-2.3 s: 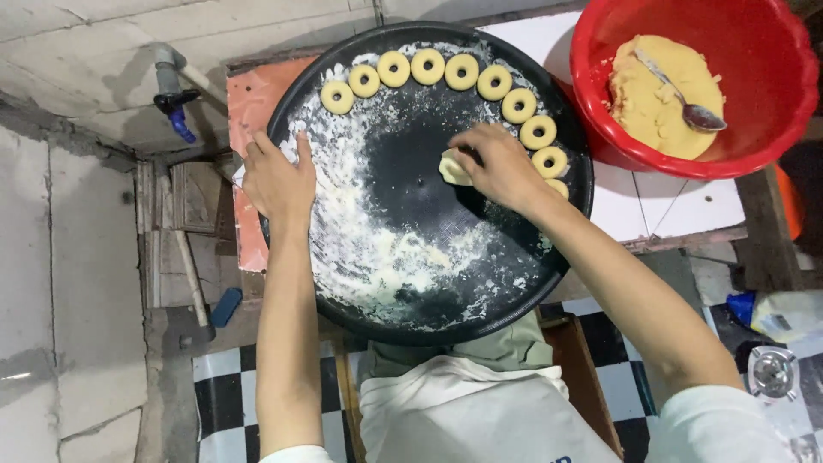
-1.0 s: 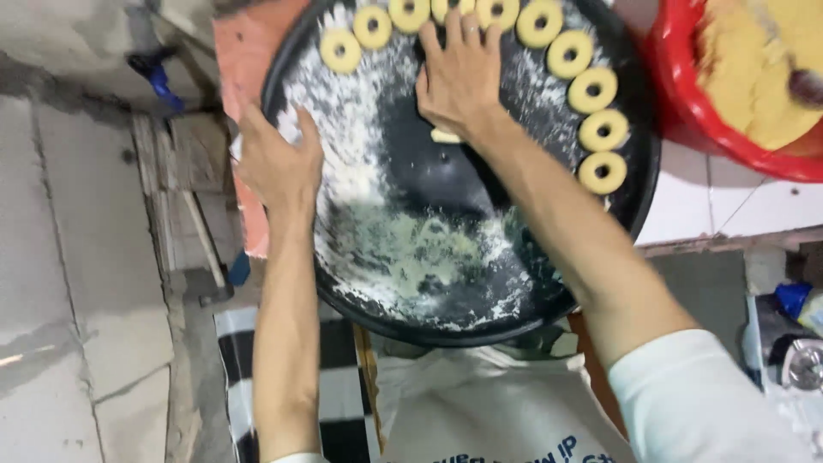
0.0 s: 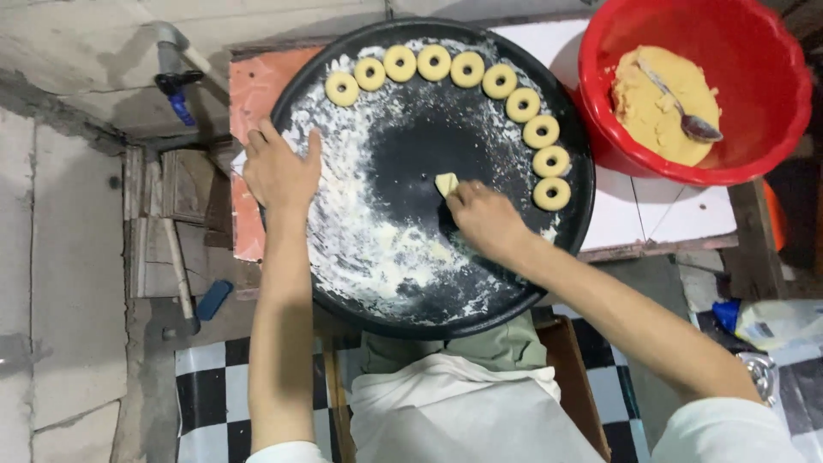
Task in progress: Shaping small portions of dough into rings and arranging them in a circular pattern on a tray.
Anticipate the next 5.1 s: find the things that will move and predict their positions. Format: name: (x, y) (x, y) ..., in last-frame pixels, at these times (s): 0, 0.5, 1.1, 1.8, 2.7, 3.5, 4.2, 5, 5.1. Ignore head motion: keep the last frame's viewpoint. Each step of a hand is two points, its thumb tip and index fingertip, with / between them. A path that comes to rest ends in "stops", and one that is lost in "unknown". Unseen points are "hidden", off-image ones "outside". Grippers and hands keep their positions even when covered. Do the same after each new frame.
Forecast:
small lump of yellow dough: (447, 185) (439, 177) (429, 167) (439, 172) (435, 175) (433, 164) (432, 155) (452, 122) (450, 116)
left hand: (319, 135)/(270, 125) (317, 129)/(269, 120) (299, 105)/(267, 110) (300, 125)/(264, 120) (301, 118)/(262, 112) (310, 129)/(265, 117) (295, 118)/(254, 121) (391, 106)/(384, 98) (419, 92)/(414, 86)
right hand: (461, 212)/(454, 202) (409, 167)/(432, 142) (399, 120)/(394, 98) (456, 194)/(442, 189) (411, 113)/(405, 103) (430, 177)/(444, 183) (410, 96)/(398, 80) (448, 110)/(426, 99) (453, 95)/(431, 78)

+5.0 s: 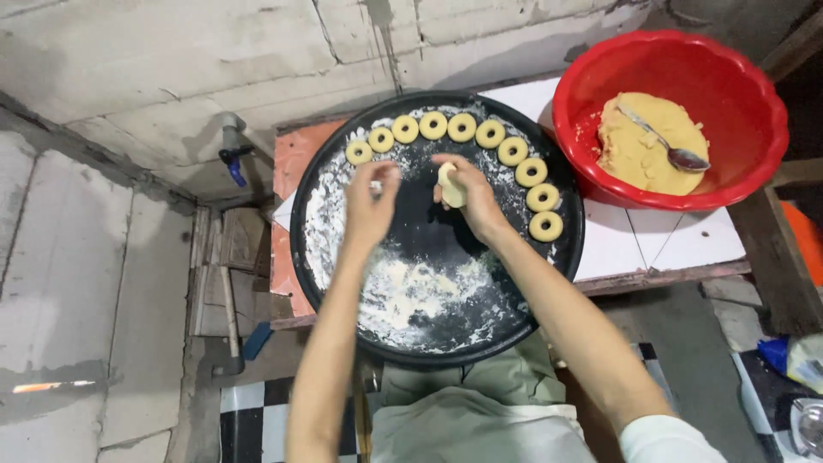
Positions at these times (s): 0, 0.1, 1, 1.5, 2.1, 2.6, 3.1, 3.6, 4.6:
small lump of yellow dough: (451, 185) (450, 180) (413, 184) (389, 191) (389, 192) (401, 194) (396, 183) (402, 183) (418, 187)
left hand: (396, 171)/(393, 165) (417, 161)/(417, 156) (424, 166)/(431, 160) (365, 163)/(391, 185) (364, 170)/(391, 190) (370, 168)/(405, 192) (383, 168)/(396, 159) (371, 167)/(412, 156) (405, 171)/(420, 158)
right hand: (447, 176)/(431, 166) (451, 163)/(435, 150) (452, 157)/(431, 157) (438, 174)/(424, 174) (485, 157)/(480, 152) (603, 128)/(602, 125) (608, 145)/(607, 134) (620, 133)/(610, 120) (607, 108)/(598, 104)

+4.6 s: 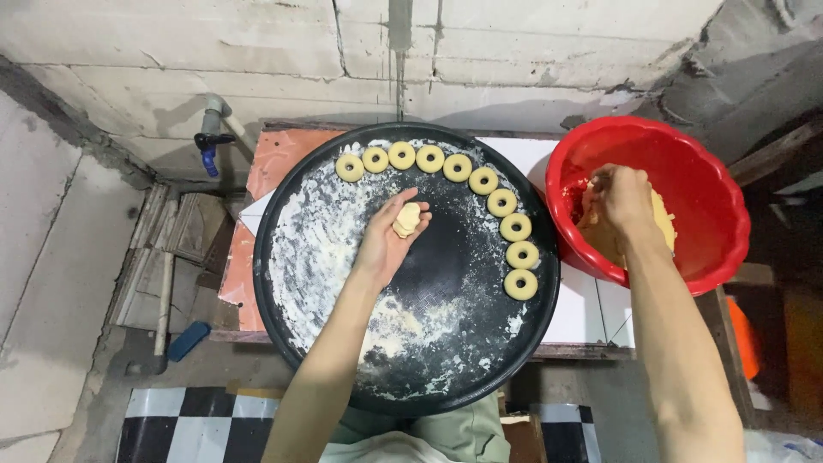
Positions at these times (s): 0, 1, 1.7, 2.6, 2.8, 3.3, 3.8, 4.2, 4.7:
small lump of yellow dough: (406, 220) (412, 227) (402, 220) (424, 249) (415, 241) (386, 233) (410, 248) (435, 244) (434, 248)
left hand: (397, 202)/(414, 191) (420, 208)/(430, 207) (392, 202)/(415, 202) (420, 228)/(428, 237) (415, 235)/(415, 222) (370, 207)/(394, 233) (404, 228)/(396, 212) (411, 209)/(428, 213) (411, 212)/(422, 215)
right hand: (599, 182)/(590, 176) (423, 222)/(425, 204) (430, 234)/(418, 230) (442, 256)/(433, 248) (439, 259)/(431, 248) (423, 273)/(417, 261) (432, 234)/(423, 249) (424, 247)/(421, 241) (421, 232)/(422, 253)

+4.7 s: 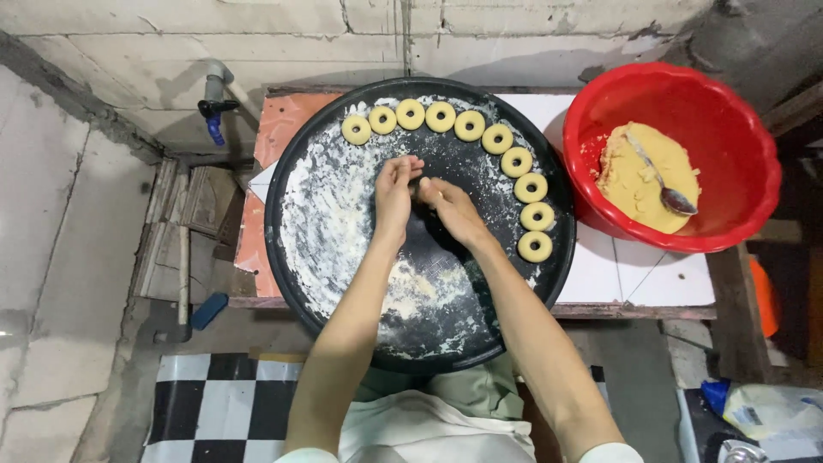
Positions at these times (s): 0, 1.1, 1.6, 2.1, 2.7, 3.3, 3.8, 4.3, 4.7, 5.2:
small lump of yellow dough: (433, 193) hidden hidden hidden (405, 196) hidden hidden hidden (409, 186) (403, 193)
large round black tray: (419, 225) (419, 225) (419, 225) (416, 204) (415, 193) (418, 222) (420, 220) (425, 203) (420, 191) (422, 223)
left hand: (406, 157)/(417, 158) (361, 196)/(366, 193) (323, 162)/(292, 141) (290, 163)/(274, 160) (287, 161)/(276, 154) (305, 169)/(276, 164) (310, 171)/(277, 163) (313, 159)/(283, 173) (308, 151)/(284, 173) (313, 165)/(281, 178)
right hand: (419, 178)/(421, 199) (387, 187)/(399, 161) (404, 161)/(422, 148) (373, 192)/(376, 157) (372, 150)/(368, 122) (406, 178)/(407, 175) (416, 195)/(414, 194) (391, 197)/(392, 171) (384, 139)/(384, 112) (399, 191)/(399, 173)

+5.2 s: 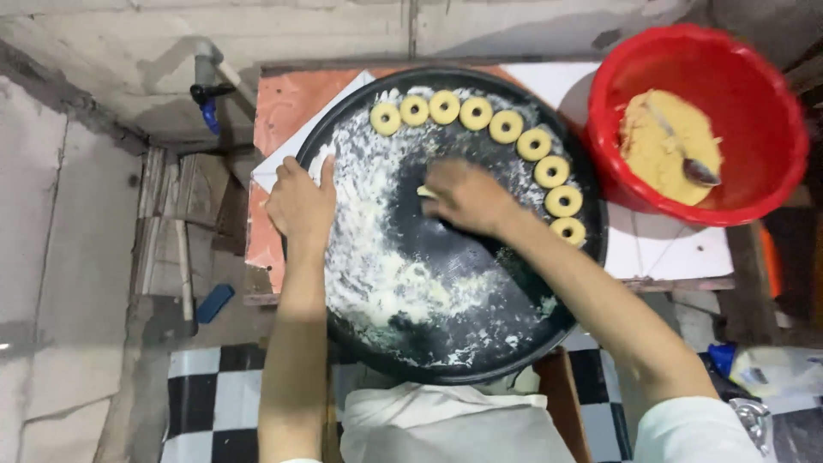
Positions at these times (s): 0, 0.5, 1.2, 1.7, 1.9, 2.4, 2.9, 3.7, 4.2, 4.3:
small lump of yellow dough: (427, 192) (434, 195) (443, 200) hidden hidden hidden hidden hidden hidden hidden
large round black tray: (446, 224) (449, 217) (442, 214) (446, 217) (445, 217) (443, 209) (439, 203) (443, 218) (446, 212) (444, 210)
right hand: (423, 189)/(424, 170) (432, 216)/(449, 204) (426, 149)/(431, 123) (413, 233)/(424, 216) (433, 218)/(443, 208) (425, 193)/(428, 166) unknown

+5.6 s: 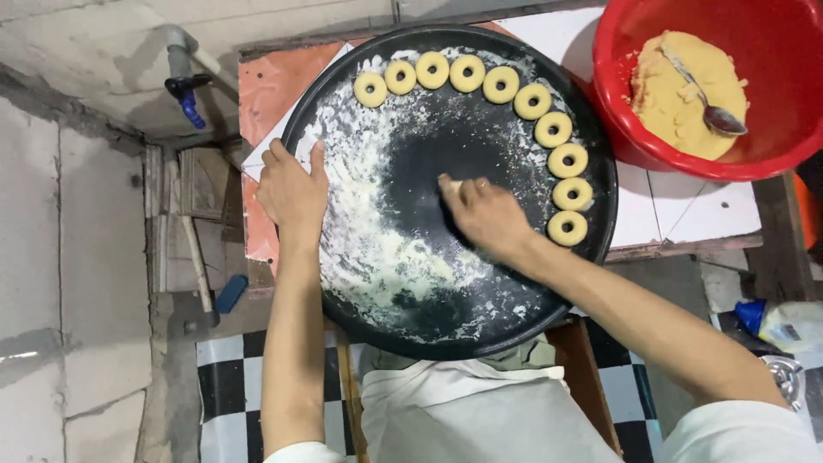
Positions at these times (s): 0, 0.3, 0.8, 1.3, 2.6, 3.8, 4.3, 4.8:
small lump of yellow dough: (454, 188) (449, 183) (442, 176) hidden (447, 174) (430, 177) (429, 175) (431, 163)
left hand: (319, 145)/(281, 148) (317, 142)/(278, 145) (321, 141)/(273, 140) (318, 137)/(280, 142) (315, 137)/(277, 146) (337, 141)/(278, 138) (333, 143)/(286, 147) (326, 134)/(288, 142)
right hand: (462, 200)/(449, 185) (423, 196)/(444, 189) (425, 130)/(422, 122) (411, 191)/(416, 176) (406, 124)/(416, 124) (413, 137)/(413, 107) (427, 129)/(421, 117) (439, 183)/(428, 168)

